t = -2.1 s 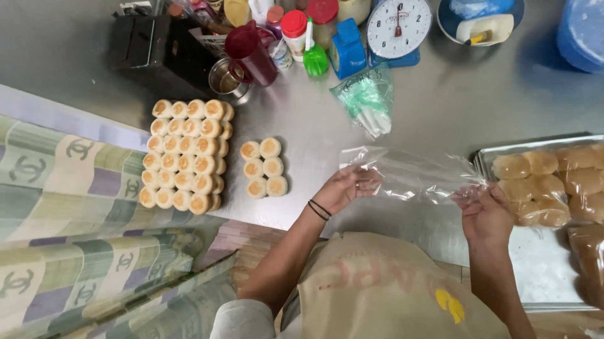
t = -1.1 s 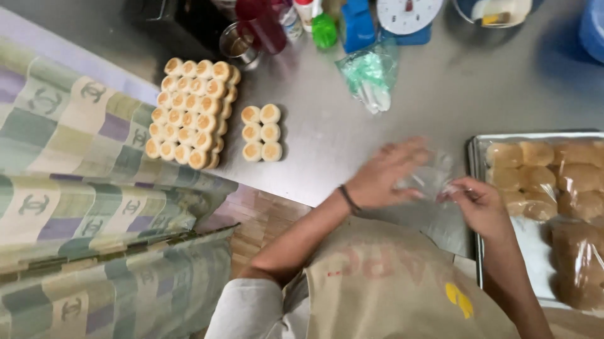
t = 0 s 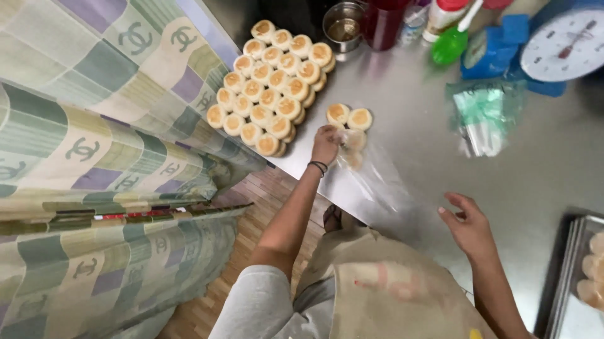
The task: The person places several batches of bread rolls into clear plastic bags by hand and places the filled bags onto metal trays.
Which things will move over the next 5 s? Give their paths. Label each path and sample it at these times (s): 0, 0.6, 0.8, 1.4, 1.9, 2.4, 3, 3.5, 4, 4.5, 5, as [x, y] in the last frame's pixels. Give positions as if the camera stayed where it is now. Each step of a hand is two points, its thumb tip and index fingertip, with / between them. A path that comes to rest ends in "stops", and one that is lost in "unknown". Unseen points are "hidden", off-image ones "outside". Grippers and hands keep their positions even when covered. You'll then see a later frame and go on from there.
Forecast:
clear plastic bag: [376, 177] [395, 203] [401, 200] [444, 205] [454, 211] [447, 179] [418, 158] [463, 97] [417, 117] [420, 148] [421, 185]
batch of six bread rolls: [347, 135] [405, 178] [410, 175] [410, 175] [410, 175] [410, 175] [410, 175] [410, 175] [410, 175] [410, 175] [423, 195]
left hand: [342, 136]/[345, 134] [387, 168]/[387, 170] [403, 182]/[405, 181] [418, 174]/[424, 179] [420, 169]/[410, 181] [419, 152]/[414, 163] [383, 139]/[388, 132] [436, 112]/[433, 85] [385, 145]/[385, 138] [394, 179]/[393, 162] [384, 209]/[397, 177]
right hand: [442, 209]/[446, 196] [433, 206]/[449, 193] [401, 199]/[421, 173] [459, 190]/[452, 195] [488, 202]/[496, 193] [438, 188]/[440, 188] [459, 157]/[456, 151] [500, 99]/[503, 97] [432, 154]/[433, 154] [440, 191]/[440, 191] [427, 225]/[428, 224]

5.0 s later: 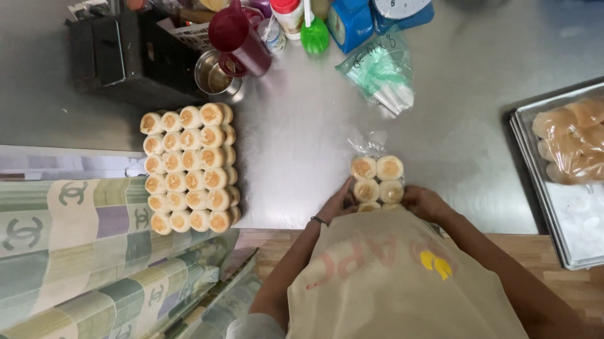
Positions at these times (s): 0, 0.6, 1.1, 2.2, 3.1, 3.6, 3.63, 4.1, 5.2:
clear plastic bag: [376, 171] [375, 176] [386, 183] [386, 182] [402, 173] [388, 185] [388, 187] [401, 204] [390, 208]
batch of six bread rolls: [378, 186] [371, 175] [392, 195] [393, 196] [407, 181] [392, 191] [392, 193] [413, 212] [400, 217]
left hand: [360, 210]/[352, 175] [348, 182]/[350, 177] [370, 167]/[365, 165] [368, 149]/[364, 153] [369, 163]/[367, 162] [355, 195]/[353, 185] [354, 195]/[350, 190] [377, 199]/[380, 202] [373, 188]/[374, 178]
right hand: [401, 206]/[402, 204] [411, 186]/[409, 187] [413, 176]/[414, 175] [418, 185]/[423, 196] [438, 174]/[434, 175] [423, 177]/[425, 187] [424, 179]/[425, 189] [420, 224]/[411, 225] [384, 176]/[377, 172]

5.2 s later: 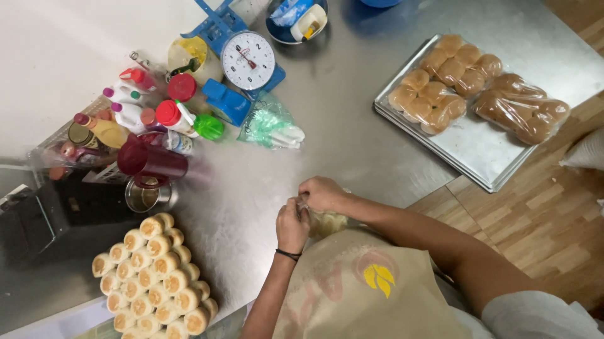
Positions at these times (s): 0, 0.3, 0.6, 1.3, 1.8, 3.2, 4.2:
clear plastic bag: [324, 220] [319, 215] [308, 200] [311, 196] [312, 202] [327, 199] [467, 171]
batch of six bread rolls: [327, 223] [322, 217] [307, 193] [311, 196] [315, 208] [327, 199] [467, 171]
left hand: [303, 212]/[299, 203] [301, 208]/[303, 211] [304, 203]/[306, 204] [302, 192]/[306, 198] [308, 201]/[308, 201] [318, 204]/[321, 200] [373, 196]/[368, 174]
right hand: [302, 197]/[297, 198] [314, 196]/[307, 190] [314, 220]/[308, 205] [325, 196]/[327, 198] [311, 188]/[312, 189] [332, 196]/[338, 199] [493, 173]/[490, 161]

